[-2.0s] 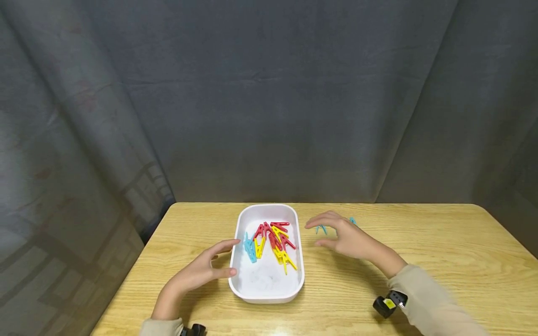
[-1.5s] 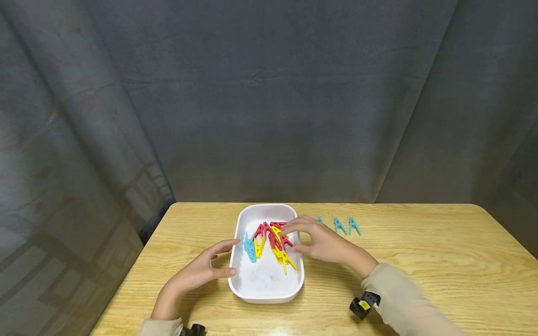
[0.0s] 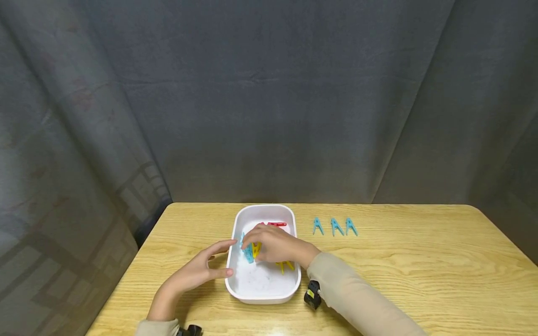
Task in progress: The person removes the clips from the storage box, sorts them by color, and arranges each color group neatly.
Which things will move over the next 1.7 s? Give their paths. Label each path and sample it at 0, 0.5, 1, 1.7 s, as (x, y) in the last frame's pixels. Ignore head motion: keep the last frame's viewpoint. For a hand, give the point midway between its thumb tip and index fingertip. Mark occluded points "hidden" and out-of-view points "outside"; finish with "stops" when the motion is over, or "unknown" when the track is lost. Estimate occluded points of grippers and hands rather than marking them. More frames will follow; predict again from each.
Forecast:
right hand: (251, 257) (250, 261) (249, 261) (248, 268)

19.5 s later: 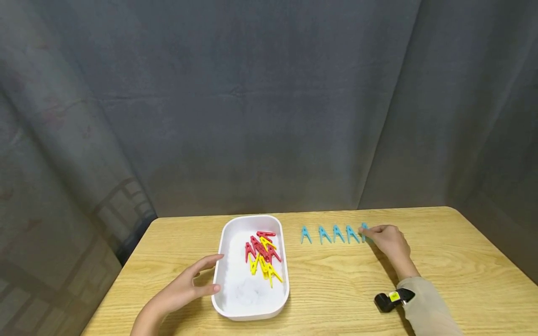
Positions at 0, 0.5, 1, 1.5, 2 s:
right hand: (369, 235) (373, 227) (356, 219) (333, 224) (302, 237)

